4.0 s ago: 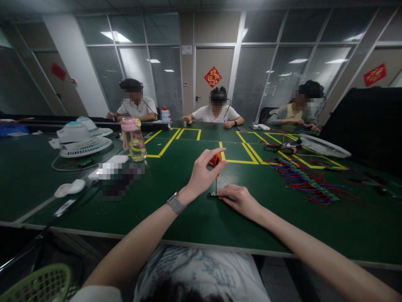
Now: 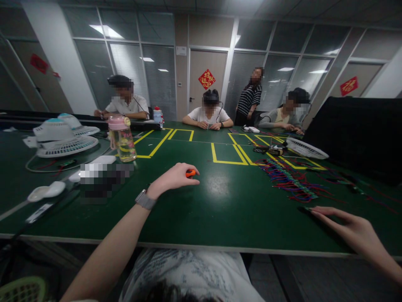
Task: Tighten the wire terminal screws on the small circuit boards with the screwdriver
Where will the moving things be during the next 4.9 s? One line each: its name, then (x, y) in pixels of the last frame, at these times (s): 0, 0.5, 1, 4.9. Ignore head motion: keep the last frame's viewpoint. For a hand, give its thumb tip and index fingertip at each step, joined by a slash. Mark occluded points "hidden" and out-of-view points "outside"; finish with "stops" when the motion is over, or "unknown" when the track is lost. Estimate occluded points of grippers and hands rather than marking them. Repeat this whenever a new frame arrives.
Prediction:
small green circuit board with wires: (308, 209) (307, 209) (306, 211) (313, 199)
right hand: (315, 216)/(313, 213) (316, 217)/(313, 213) (315, 217)/(311, 216) (245, 157)/(247, 155)

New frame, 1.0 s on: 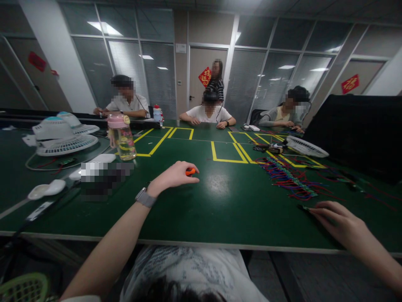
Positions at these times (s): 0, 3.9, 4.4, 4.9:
orange and black screwdriver: (190, 172) (191, 173) (190, 156) (199, 165)
small green circuit board with wires: (305, 208) (315, 197) stops
small green circuit board with wires: hidden hidden (201, 191) (203, 199)
left hand: (200, 181)/(198, 175) (200, 178)/(199, 176) (194, 155)/(199, 151) (203, 157)/(201, 153)
right hand: (315, 214)/(310, 213) (244, 155)/(247, 154) (210, 192)/(206, 192) (208, 202)/(207, 200)

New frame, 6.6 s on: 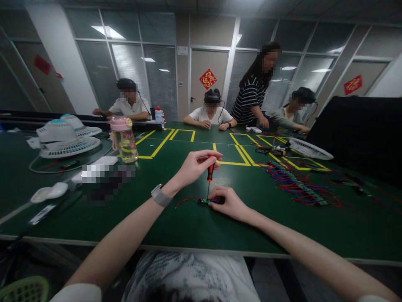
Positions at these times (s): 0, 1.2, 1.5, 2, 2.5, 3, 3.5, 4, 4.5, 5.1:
left hand: (219, 159)/(223, 158) (214, 161)/(222, 157) (216, 164)/(219, 162) (216, 164)/(222, 163) (213, 162)/(223, 159) (216, 165)/(223, 161) (217, 166)/(219, 161) stops

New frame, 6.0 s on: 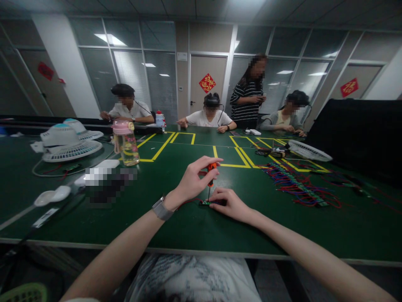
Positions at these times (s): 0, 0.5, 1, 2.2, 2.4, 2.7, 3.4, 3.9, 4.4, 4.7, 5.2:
left hand: (218, 171)/(224, 162) (215, 167)/(221, 160) (218, 170)/(219, 164) (216, 166)/(218, 161) (213, 164)/(220, 159) (216, 166)/(218, 162) (212, 164)/(219, 157) (213, 165)/(218, 159) (215, 166)/(217, 157) (212, 166)/(220, 156) (213, 169)/(220, 161)

